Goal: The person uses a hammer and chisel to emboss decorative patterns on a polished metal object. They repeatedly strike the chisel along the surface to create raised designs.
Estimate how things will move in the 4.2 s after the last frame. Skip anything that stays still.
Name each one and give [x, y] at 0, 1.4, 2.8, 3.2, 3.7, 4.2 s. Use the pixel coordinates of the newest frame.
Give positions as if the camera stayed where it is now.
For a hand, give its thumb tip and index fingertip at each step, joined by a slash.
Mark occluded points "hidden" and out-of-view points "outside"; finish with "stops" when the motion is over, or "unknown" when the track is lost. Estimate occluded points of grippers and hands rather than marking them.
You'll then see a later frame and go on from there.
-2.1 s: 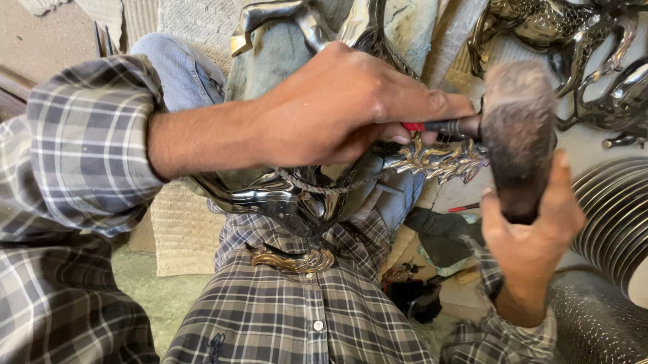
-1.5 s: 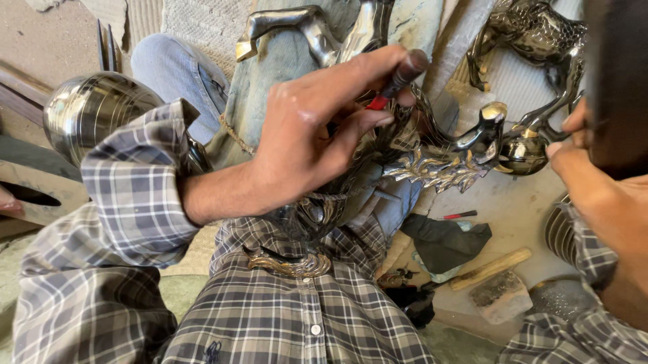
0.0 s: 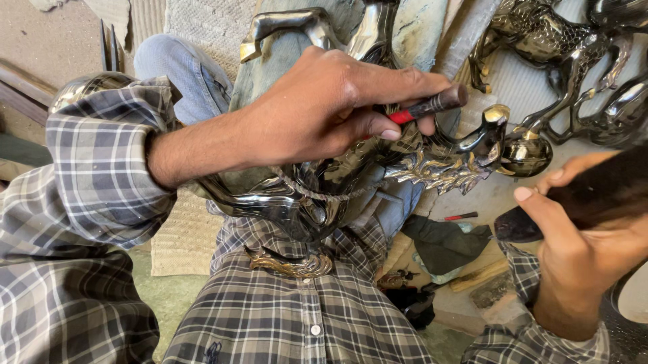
red-banded metal chisel: [423, 107] [421, 119] [256, 116] [248, 162] [245, 161] [253, 149]
dark wooden mallet: [587, 197] [619, 136] [391, 230] [413, 232] stops
left hand: [393, 132]/[439, 88] [402, 135]/[439, 99] [263, 134]/[268, 89] [250, 184]/[253, 149] [252, 183]/[258, 157] [261, 171]/[268, 145]
right hand: [520, 188]/[619, 140] [552, 177]/[620, 143] [396, 236]/[400, 211] [416, 314]/[441, 325] [424, 313]/[444, 327] [431, 295]/[446, 304]

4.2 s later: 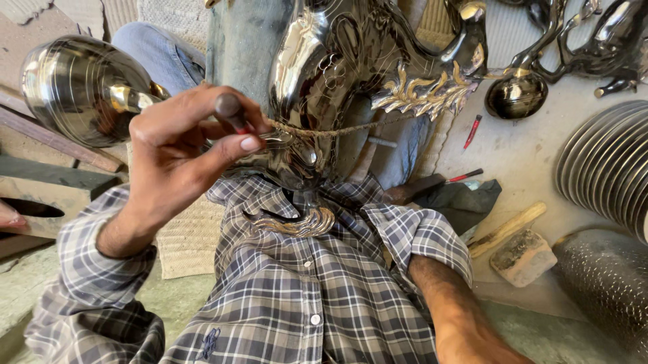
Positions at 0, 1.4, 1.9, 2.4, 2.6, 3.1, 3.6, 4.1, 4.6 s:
red-banded metal chisel: [238, 118] [386, 135] [399, 114] [366, 31] [364, 34] [380, 49] [403, 88] [391, 130] [394, 138]
dark wooden mallet: [417, 188] [503, 254] [445, 163] [503, 88] [581, 127] [554, 47] [480, 119] [457, 171] [444, 174]
left hand: [250, 142]/[252, 111] [360, 142]/[423, 157] [380, 114]/[435, 116] [353, 70]/outside [356, 70]/[370, 4] [367, 77]/[402, 18] [373, 105]/[426, 65] [372, 138]/[430, 136] [378, 148]/[423, 151]
right hand: [445, 252]/[461, 251] [421, 214]/[490, 232] [406, 196]/[465, 180] [491, 142]/[544, 108] [517, 136]/[608, 80] [489, 133]/[548, 32] [456, 171]/[517, 115] [421, 189]/[492, 180] [396, 193]/[460, 185]

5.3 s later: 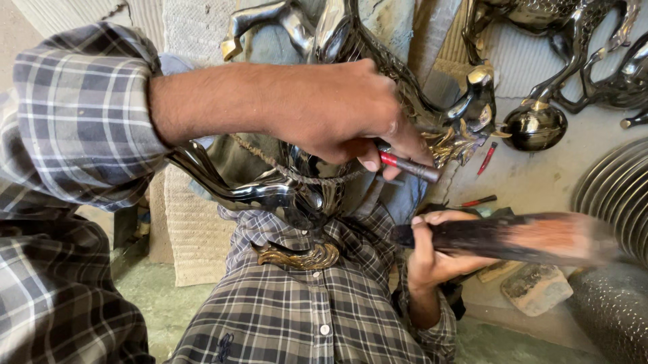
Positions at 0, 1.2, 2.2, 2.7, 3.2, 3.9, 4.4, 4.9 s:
red-banded metal chisel: [400, 164] [371, 105] [394, 175] [401, 176] [405, 160] [391, 116] [326, 113] [350, 117]
dark wooden mallet: [501, 239] [488, 105] [438, 203] [487, 250] [476, 198] [470, 136] [494, 101] [465, 106]
left hand: [376, 168]/[430, 163] [362, 121]/[375, 82] [376, 180]/[429, 184] [376, 182]/[407, 188] [368, 154]/[367, 149] [364, 117]/[403, 96] [344, 124]/[323, 97] [354, 122]/[348, 96]
right hand: [422, 213]/[491, 224] [532, 165]/[566, 81] [401, 221]/[464, 206] [413, 226]/[498, 240] [414, 217]/[487, 198] [476, 189]/[535, 153] [541, 155]/[587, 106] [549, 165]/[543, 81]

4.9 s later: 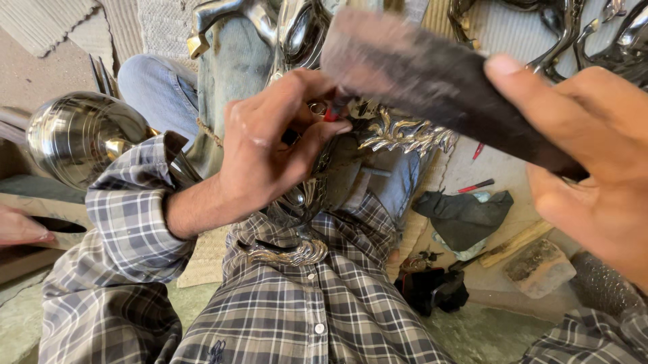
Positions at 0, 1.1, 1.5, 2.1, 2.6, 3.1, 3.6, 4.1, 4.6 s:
red-banded metal chisel: [334, 108] [404, 147] [395, 166] [401, 145] [398, 114] [380, 97] [330, 95] [353, 100] [398, 112]
dark wooden mallet: [451, 89] [458, 180] [475, 224] [462, 184] [467, 137] [534, 92] [482, 85] [524, 93] [470, 125]
left hand: [338, 113]/[330, 86] [388, 148]/[413, 141] [372, 171]/[405, 177] [379, 151]/[377, 135] [368, 118]/[410, 94] [337, 116]/[382, 72] [340, 101]/[327, 74] [347, 108]/[350, 86] [375, 122]/[419, 88]
right hand: [541, 145]/[527, 57] [404, 209]/[474, 183] [408, 210]/[494, 221] [406, 201]/[482, 187] [454, 184]/[535, 142] [496, 148]/[556, 82] [516, 134]/[540, 84] [519, 151]/[559, 85] [465, 180]/[523, 134]

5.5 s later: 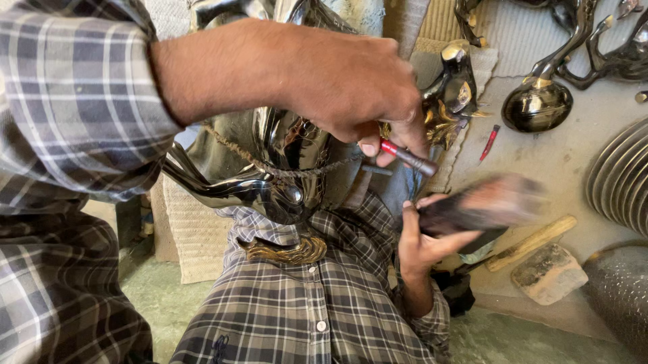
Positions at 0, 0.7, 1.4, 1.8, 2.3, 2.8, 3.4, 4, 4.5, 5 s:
red-banded metal chisel: [401, 154] [397, 87] [351, 95] [338, 94] [410, 99] [415, 126] [399, 157] [407, 146] [414, 134] [403, 89]
dark wooden mallet: [476, 209] [540, 99] [485, 69] [476, 82] [528, 155] [537, 244] [451, 191] [511, 242] [518, 196] [507, 106]
left hand: [379, 143]/[415, 164] [375, 104]/[409, 56] [352, 104]/[346, 83] [346, 96]/[344, 83] [399, 109]/[437, 82] [384, 134]/[448, 117] [375, 160]/[427, 175] [381, 147]/[437, 154] [376, 128]/[444, 124] [383, 98]/[427, 61]
right hand: [411, 200]/[493, 209] [501, 157]/[577, 100] [542, 133]/[528, 71] [530, 156]/[555, 89] [443, 208]/[516, 158] [452, 210]/[542, 235] [410, 200]/[471, 207] [434, 203]/[520, 228] [438, 195]/[529, 197] [510, 163]/[595, 120]

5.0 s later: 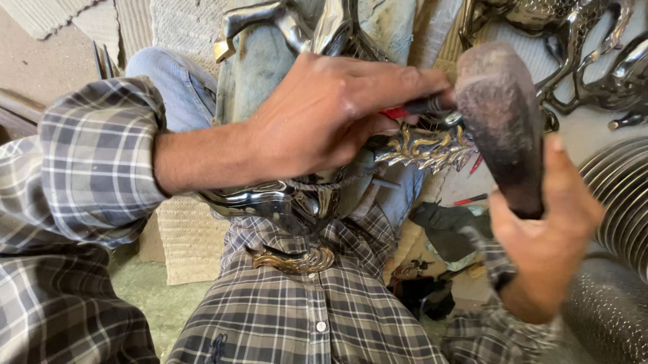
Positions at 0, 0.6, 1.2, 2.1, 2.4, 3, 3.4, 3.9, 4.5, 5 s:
red-banded metal chisel: [415, 106] [434, 99] [445, 154] [447, 133] [447, 115] [402, 83] [407, 63] [418, 85] [461, 153] [443, 177]
dark wooden mallet: [503, 126] [534, 172] [554, 236] [635, 232] [642, 171] [635, 108] outside [581, 111] [581, 197] [573, 333]
left hand: [393, 112]/[442, 83] [418, 94]/[459, 81] [416, 153]/[497, 159] [394, 123]/[484, 106] [395, 122]/[460, 87] [396, 109]/[398, 61] [400, 99]/[406, 45] [402, 100]/[434, 54] [442, 138]/[498, 155] [410, 171]/[449, 201]
right hand: [501, 179]/[583, 148] [464, 201]/[547, 182] [475, 229]/[571, 252] [536, 224]/outside [549, 211]/outside [603, 192]/[644, 164] [647, 220]/outside [610, 199]/[620, 196] [491, 219]/[599, 217] [493, 242]/[580, 298]

